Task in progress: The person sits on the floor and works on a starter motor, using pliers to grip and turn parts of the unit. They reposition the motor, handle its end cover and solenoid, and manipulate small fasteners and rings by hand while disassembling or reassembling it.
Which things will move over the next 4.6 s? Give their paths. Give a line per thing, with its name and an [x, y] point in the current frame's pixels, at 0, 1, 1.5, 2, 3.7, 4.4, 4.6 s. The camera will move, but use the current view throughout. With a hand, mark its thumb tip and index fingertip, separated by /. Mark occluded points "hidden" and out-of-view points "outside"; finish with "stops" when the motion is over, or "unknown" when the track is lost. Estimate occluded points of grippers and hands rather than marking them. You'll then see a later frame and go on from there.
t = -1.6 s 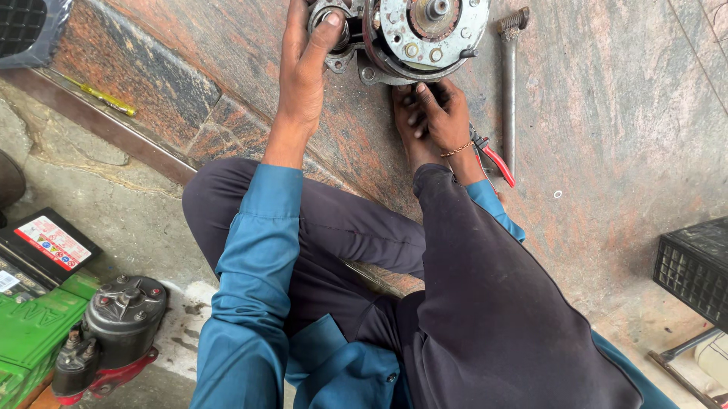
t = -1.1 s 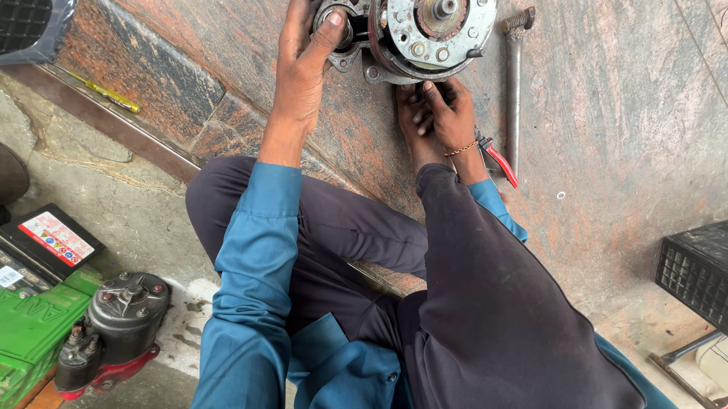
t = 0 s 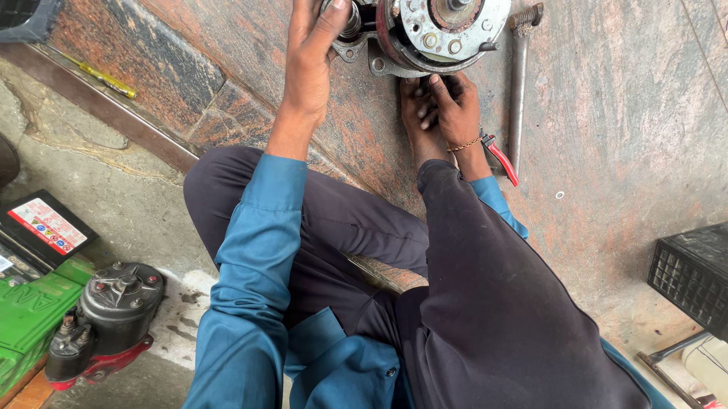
starter motor with red body: [428, 23] [430, 25] [429, 14] [423, 8] stops
purple water bottle: hidden hidden hidden hidden outside [10, 218] [11, 221]
left hand: [338, 13]/outside [338, 10]/outside [328, 6]/outside [336, 2]/outside outside outside [2, 219]/outside

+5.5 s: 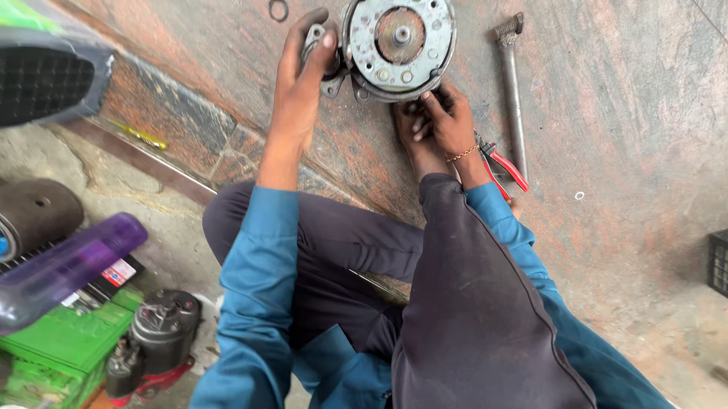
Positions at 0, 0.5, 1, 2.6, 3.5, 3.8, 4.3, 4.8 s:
left hand: [325, 43]/[323, 12] [317, 47]/[315, 15] [316, 51]/[320, 17] [320, 51]/[324, 16] [319, 52]/[308, 9] [316, 52]/[319, 15] [312, 50]/[318, 15] [310, 50]/[311, 13]
right hand: [424, 94]/[418, 96] [423, 90]/[417, 92] [428, 73]/[424, 68] unknown

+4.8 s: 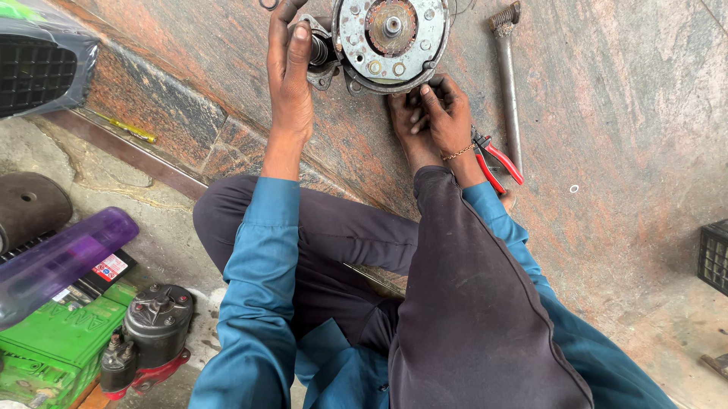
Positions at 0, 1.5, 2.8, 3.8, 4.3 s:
starter motor with red body: [381, 39] [376, 41] [392, 23] [385, 31] [385, 31]
red-handled pliers: [490, 157] [478, 137] [481, 133] [478, 144] [476, 150]
left hand: [301, 40]/[301, 0] [298, 45]/[309, 7] [309, 17]/outside [387, 208]/[368, 183] [366, 204]/[345, 187]
right hand: [421, 85]/[416, 87] [462, 176]/[468, 162] [469, 161]/[470, 144] [499, 219]/[524, 188] [537, 122]/[560, 60]

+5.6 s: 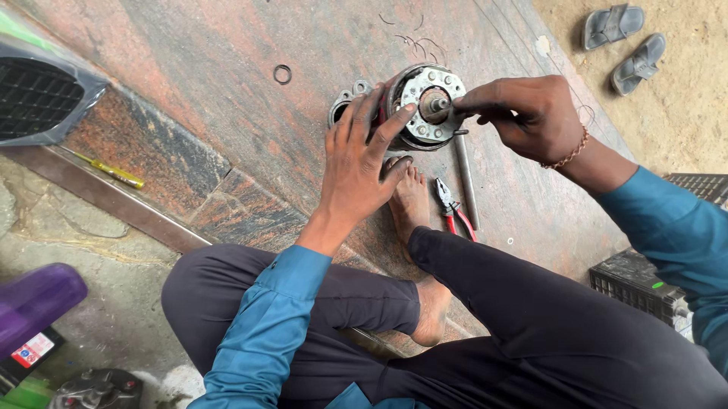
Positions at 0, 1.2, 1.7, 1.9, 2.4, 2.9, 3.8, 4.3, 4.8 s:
short flat metal blade: [450, 110] [440, 108] [453, 99] [451, 103] [437, 104] [444, 104] [502, 57] [456, 187] [446, 176]
left hand: [409, 165]/[410, 110] [403, 163]/[409, 107] [399, 161]/[407, 104] [400, 163]/[408, 108] [400, 160]/[406, 101] [400, 160]/[405, 103] [344, 113]/[341, 87] [360, 116]/[341, 89] [342, 117]/[322, 81]
right hand: [491, 109]/[463, 103] [490, 111]/[454, 108] [493, 107]/[458, 99] [488, 116]/[456, 101] [464, 128]/[457, 107] [457, 134]/[460, 115] [515, 89]/[519, 73] [463, 188]/[457, 172] [391, 182]/[392, 162]

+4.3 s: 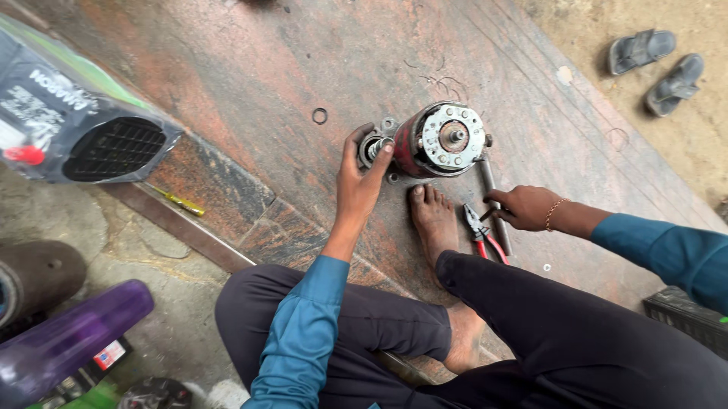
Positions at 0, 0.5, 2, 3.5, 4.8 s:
round metal end cover: hidden hidden hidden [260, 47] [367, 133]
left hand: [388, 149]/[371, 127] [373, 151]/[355, 121] [396, 165]/[396, 148] [314, 129]/[310, 111] [292, 162]/[332, 109]
right hand: [494, 214]/[487, 198] [421, 209]/[421, 190] [430, 222]/[429, 196] [371, 87]/[365, 76] [536, 62]/[530, 34]

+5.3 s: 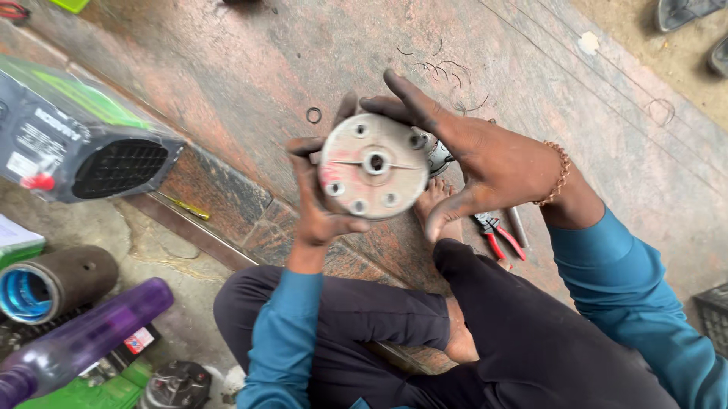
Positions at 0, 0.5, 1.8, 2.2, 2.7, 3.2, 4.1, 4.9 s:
starter motor with red body: [435, 153] [435, 153] [435, 153] [435, 153] hidden hidden [422, 146] [416, 147]
round metal end cover: [374, 165] [404, 146] [430, 137] [427, 139] stops
left hand: [367, 229]/[323, 139] [387, 205]/[352, 115] [385, 139]/[400, 99] [378, 139]/[396, 94] [385, 134]/[403, 99] [388, 129]/[396, 101] [393, 133]/[397, 104] [415, 160]/[392, 105]
right hand: [437, 238]/[396, 73] [451, 206]/[431, 83] [447, 195]/[455, 95] [436, 196]/[457, 94] [433, 193]/[458, 96] [436, 191]/[453, 97] [434, 191]/[452, 99] [591, 140]/[617, 83]

